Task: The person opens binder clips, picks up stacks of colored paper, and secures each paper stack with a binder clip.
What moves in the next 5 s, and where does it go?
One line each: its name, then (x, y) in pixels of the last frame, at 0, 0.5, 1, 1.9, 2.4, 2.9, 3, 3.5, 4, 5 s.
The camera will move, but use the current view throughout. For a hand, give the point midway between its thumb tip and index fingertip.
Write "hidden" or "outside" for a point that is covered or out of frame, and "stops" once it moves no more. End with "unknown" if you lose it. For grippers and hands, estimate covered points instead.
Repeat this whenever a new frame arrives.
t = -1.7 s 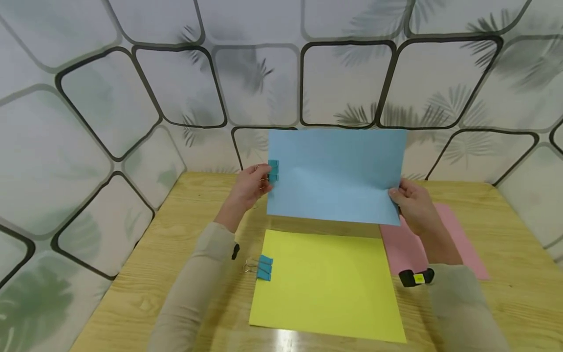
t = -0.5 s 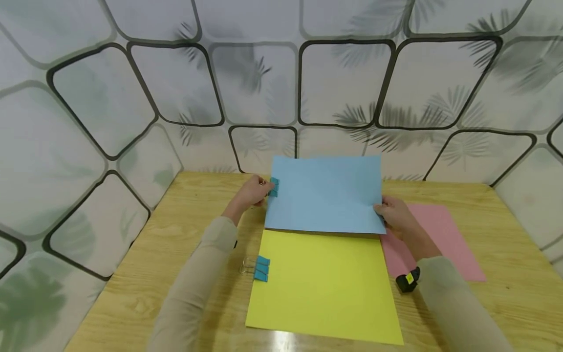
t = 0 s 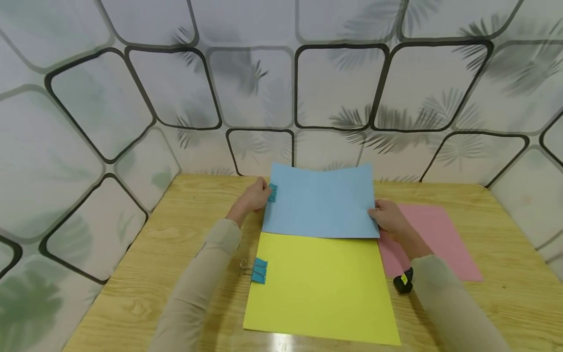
left hand: (269, 189) (269, 188) (268, 191) (266, 196) (257, 191) (255, 198) (254, 199) (243, 199) (240, 198) (241, 204)
right hand: (368, 205) (370, 213) (370, 214) (369, 214) (374, 212) (372, 208) (374, 209) (379, 218) (392, 222) (414, 240)

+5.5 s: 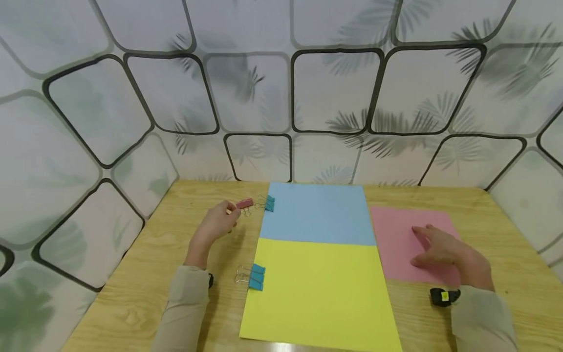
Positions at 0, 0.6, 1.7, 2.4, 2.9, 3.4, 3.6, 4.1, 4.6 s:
pink binder clip: (245, 203) (245, 203) (248, 203) (232, 191) (230, 188) (225, 186) (221, 187) stops
left hand: (239, 211) (241, 209) (246, 203) (229, 198) (226, 198) (222, 195) stops

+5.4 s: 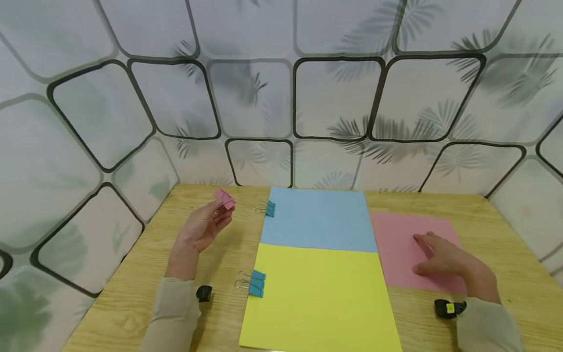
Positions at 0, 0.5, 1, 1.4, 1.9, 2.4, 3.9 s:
pink binder clip: (225, 199) (225, 201) (228, 204) (228, 205) (222, 206) (221, 205) (207, 214)
left hand: (226, 200) (228, 202) (230, 204) (230, 205) (224, 202) (222, 201) (204, 207)
right hand: (413, 252) (421, 246) (441, 249) (445, 255) (443, 252) (445, 257) (450, 251)

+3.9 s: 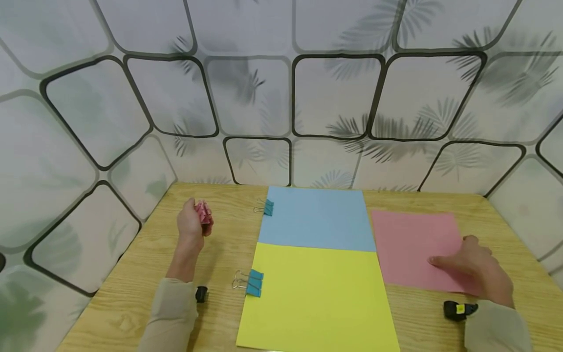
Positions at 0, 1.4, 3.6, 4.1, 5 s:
pink paper stack: (421, 250) (419, 250) (428, 245) (423, 238) (414, 223)
pink binder clip: (204, 213) (204, 213) (208, 217) (214, 217) (221, 217)
left hand: (201, 205) (201, 206) (208, 209) (212, 209) (219, 207)
right hand: (449, 251) (442, 251) (463, 247) unknown

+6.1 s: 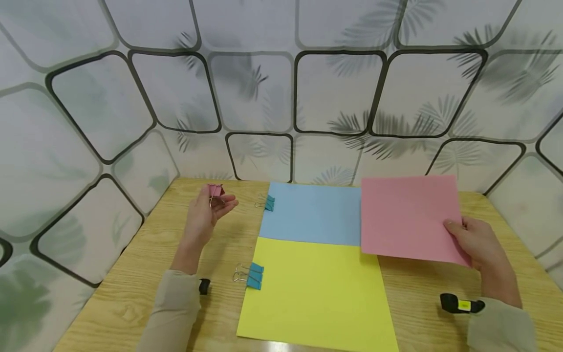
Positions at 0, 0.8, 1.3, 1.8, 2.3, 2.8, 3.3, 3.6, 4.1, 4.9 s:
pink paper stack: (412, 218) (409, 216) (406, 212) (399, 205) (374, 209) (359, 215) (345, 222) (341, 225) (338, 228) (334, 229)
pink binder clip: (216, 191) (227, 200) (240, 207) (248, 211) (259, 218) (271, 226) (277, 230) (279, 231) stops
left hand: (219, 189) (221, 196) (232, 203) (241, 207) (253, 213) (266, 220) (268, 225) (268, 226) stops
right hand: (445, 221) (441, 218) (438, 214) (427, 208) (402, 209) (387, 211) (376, 213) (372, 214) (368, 217) (365, 218)

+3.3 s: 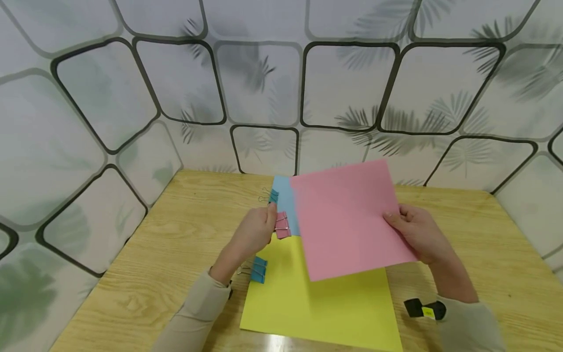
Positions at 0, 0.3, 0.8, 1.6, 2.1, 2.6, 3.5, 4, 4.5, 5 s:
pink paper stack: (350, 219) (346, 222) (343, 224) (339, 226) (342, 224) (344, 213) stops
pink binder clip: (281, 225) (284, 226) (286, 227) (285, 229) (285, 227) (284, 211) (290, 207) (293, 210) stops
left hand: (272, 220) (273, 221) (275, 222) (277, 223) (279, 236) (278, 216) (280, 215) (285, 216) (283, 215) (285, 212)
right hand: (383, 210) (378, 212) (374, 214) (371, 215) (375, 214) (379, 206) stops

